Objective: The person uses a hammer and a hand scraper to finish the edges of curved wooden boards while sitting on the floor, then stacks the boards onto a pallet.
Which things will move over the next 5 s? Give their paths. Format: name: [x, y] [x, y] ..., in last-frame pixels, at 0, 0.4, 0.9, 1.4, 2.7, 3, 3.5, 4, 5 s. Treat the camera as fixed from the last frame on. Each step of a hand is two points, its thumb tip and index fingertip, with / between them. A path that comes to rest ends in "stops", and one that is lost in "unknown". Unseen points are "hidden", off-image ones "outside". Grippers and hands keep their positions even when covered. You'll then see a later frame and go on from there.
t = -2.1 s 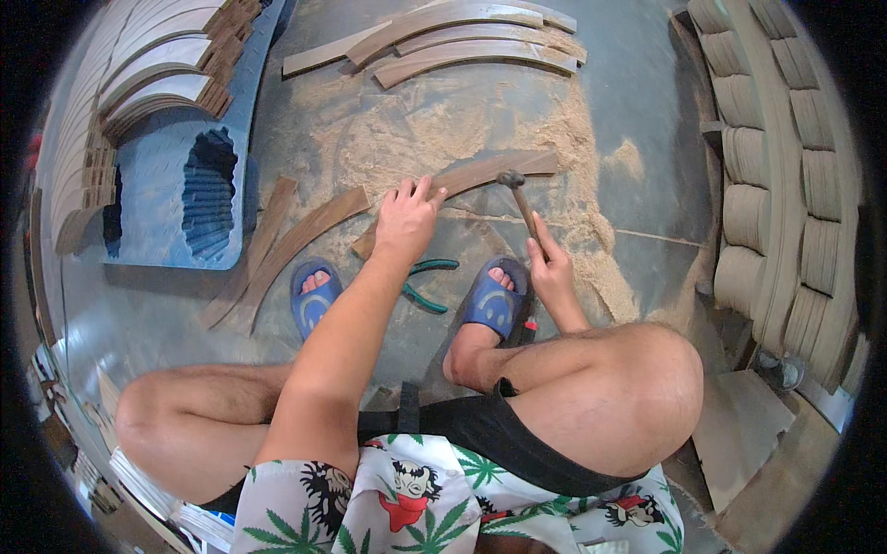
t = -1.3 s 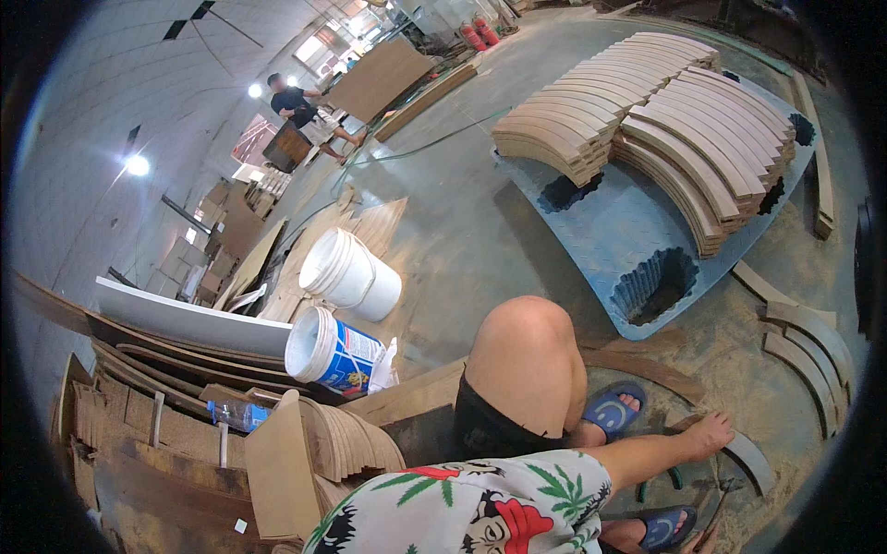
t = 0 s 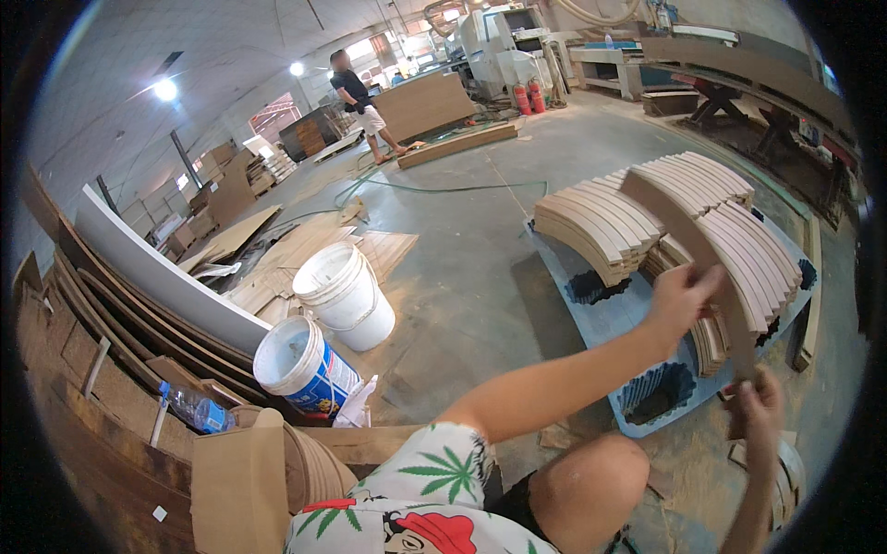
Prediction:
curved wooden board: [708, 260] [588, 343] [586, 364] [585, 364] [583, 365] [586, 364] [583, 371] [589, 366] [589, 359]
left hand: [718, 267]/[722, 279] [575, 326]/[578, 333] [587, 372]/[588, 377] [582, 361]/[584, 369] [575, 357]/[576, 365] [575, 356]/[579, 367] [571, 359]/[575, 370] [575, 352]/[580, 362] [597, 347]/[598, 333]
right hand: [745, 384]/[743, 369] [619, 424]/[620, 415] [616, 437]/[617, 429] [624, 442]/[625, 442] [627, 438]/[626, 445] [628, 440]/[628, 447] [623, 445]/[626, 446] [623, 444]/[628, 444] [653, 424]/[654, 419]

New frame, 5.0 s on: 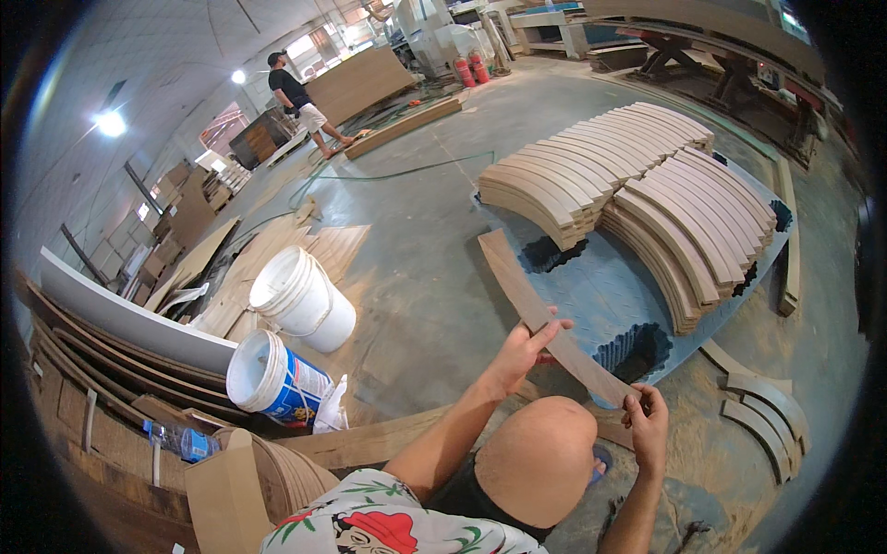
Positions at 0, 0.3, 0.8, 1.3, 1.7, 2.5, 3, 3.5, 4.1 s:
left hand: [554, 322]/[556, 306] [562, 333]/[566, 320] [568, 340]/[571, 324] [569, 344]/[574, 330] [571, 341]/[577, 329] [547, 311]/[555, 304] [559, 317]/[565, 303] [542, 311]/[550, 298] [534, 304]/[547, 288]
right hand: [630, 396]/[631, 389] [641, 394]/[639, 388] [642, 396]/[641, 391] [646, 401]/[645, 392] [646, 397]/[644, 392] [660, 402]/[663, 367] [648, 388]/[649, 380] [651, 395]/[652, 373] [642, 397]/[659, 360]

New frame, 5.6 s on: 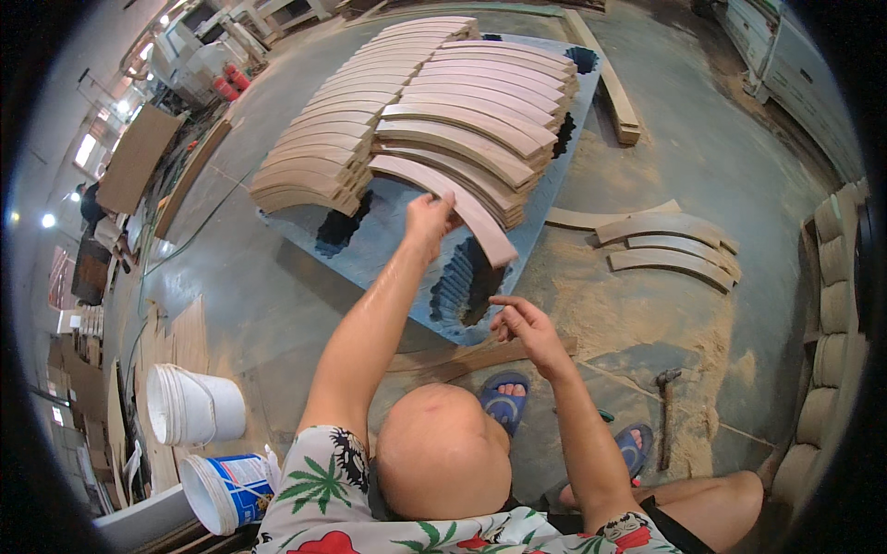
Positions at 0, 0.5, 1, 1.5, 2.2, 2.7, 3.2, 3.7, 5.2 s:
curved wooden board: [455, 195] [460, 170] [448, 165] [459, 165] stops
curved wooden board: [675, 260] [675, 260] [675, 260] [675, 260] [681, 266] [696, 280] [658, 298] [663, 304] [635, 326]
wooden-handled hammer: [667, 417] [667, 417] [667, 417] [667, 417] [659, 416] [660, 412] [653, 412] [656, 407] [643, 409]
left hand: [452, 191]/[453, 195] [456, 160]/[449, 171] [449, 142]/[426, 134] [621, 191]/[614, 175] [619, 278]/[619, 251] [640, 292]/[638, 268] [612, 331]/[600, 308] [607, 334]/[599, 313] [572, 343]/[570, 339]
right hand: [506, 309]/[492, 301] [527, 313]/[519, 301] [564, 256]/[558, 238] [693, 407]/[701, 407] [652, 447]/[665, 433] [653, 441]/[664, 430] [645, 441]/[655, 430] [651, 434]/[662, 422] [637, 435]/[641, 426]

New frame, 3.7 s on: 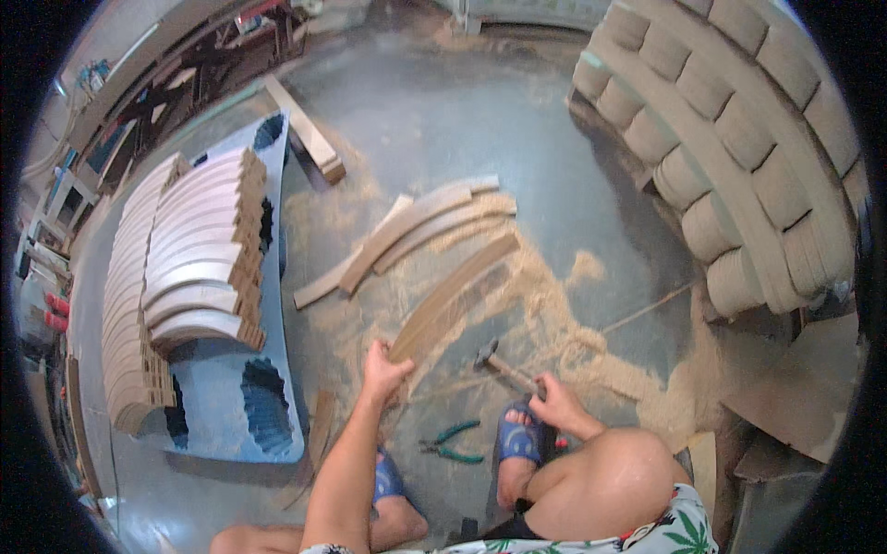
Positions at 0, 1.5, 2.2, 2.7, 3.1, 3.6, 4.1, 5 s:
curved wooden board: [439, 296] [427, 335] [431, 335] [457, 362] [457, 369] [459, 381] [462, 384] [422, 364]
wooden-handled hammer: [514, 375] [508, 383] [508, 383] [541, 369] [518, 375] [520, 365] [550, 342] [537, 361]
left hand: [411, 359]/[393, 346] [385, 391]/[388, 384] [393, 395]/[388, 385] [405, 409]/[403, 381] [417, 411]/[410, 383] [416, 424]/[415, 397] [453, 405]/[459, 382] [419, 383]/[413, 361]
right hand: [532, 396]/[537, 378] [523, 405]/[522, 395] [523, 408]/[522, 395] [543, 401]/[542, 393] [541, 396]/[540, 377] [539, 389]/[536, 380] [554, 363]/[558, 348] [549, 383]/[546, 359]

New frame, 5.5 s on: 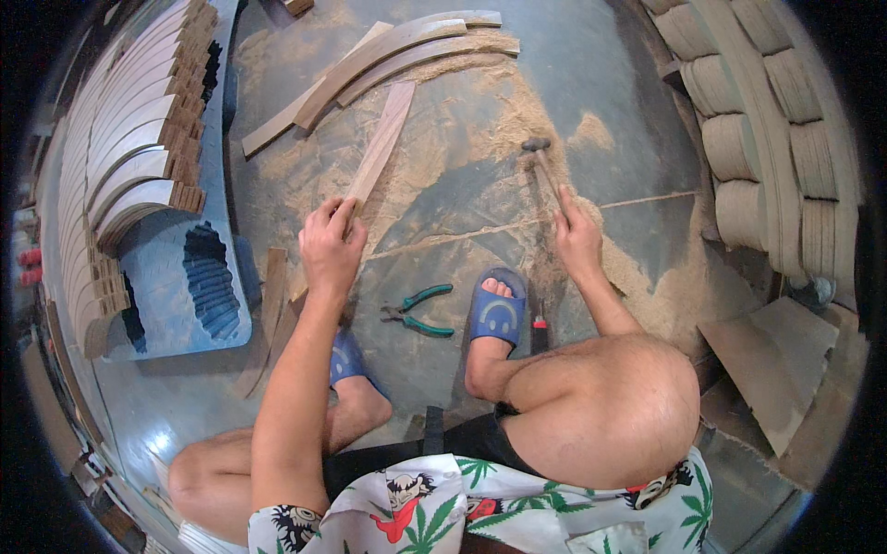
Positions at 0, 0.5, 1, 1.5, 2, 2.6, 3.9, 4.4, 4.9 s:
curved wooden board: [359, 191] [384, 207] [404, 217] [435, 249] [433, 245] stops
wooden-handled hammer: [552, 184] [559, 204] [552, 231] [551, 219] [542, 198] [487, 259] [484, 259] [547, 184] [489, 250]
left hand: [355, 223]/[351, 200] [372, 237]/[373, 216] [395, 242]/[397, 225] [425, 270]/[427, 247] [419, 268]/[429, 241] [418, 269]/[430, 241] [412, 273]/[426, 242] stops
right hand: [553, 217]/[554, 190] [563, 235]/[567, 210] [560, 260]/[564, 236] [555, 250]/[555, 233] [547, 228]/[544, 212] [515, 281]/[505, 258] [523, 280]/[503, 258] [563, 212]/[558, 194] [523, 270]/[509, 248]

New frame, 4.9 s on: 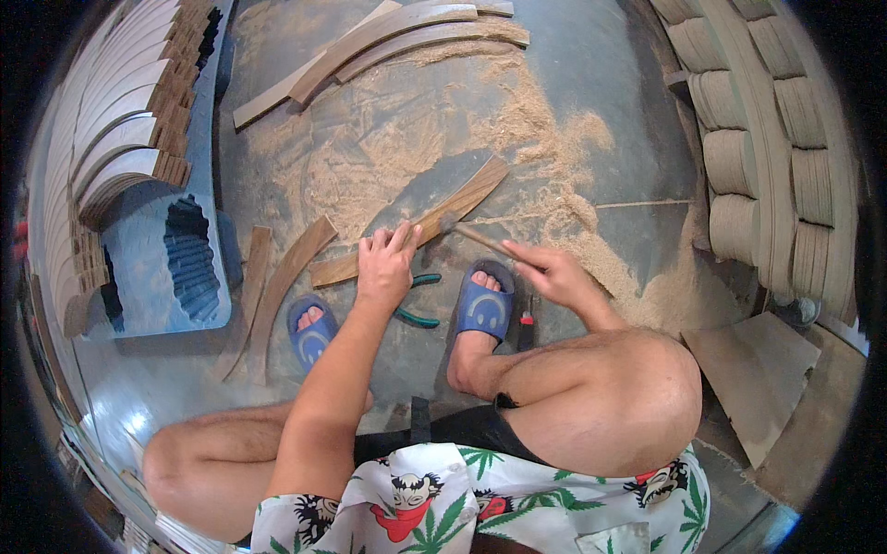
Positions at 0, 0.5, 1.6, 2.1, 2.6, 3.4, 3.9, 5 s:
wooden-handled hammer: [485, 241] [556, 188] [509, 221] [530, 208] [536, 244] [550, 297] stops
green-handled pliers: [414, 301] [414, 301] [414, 301] [414, 301] [414, 301] [401, 298] [504, 201] [488, 193]
left hand: [401, 259]/[417, 228] [405, 258]/[423, 227] [403, 260]/[420, 229] [406, 256]/[424, 226] [406, 259]/[423, 228] [418, 237]/[420, 225] [439, 246]/[445, 210] [436, 241]/[443, 212]
right hand: [518, 265]/[505, 240] [567, 219]/[570, 195] [540, 236]/[530, 224] [552, 234]/[544, 221] [544, 271]/[545, 259] [429, 315]/[416, 296] [507, 215]/[521, 211] [493, 203]/[508, 203]

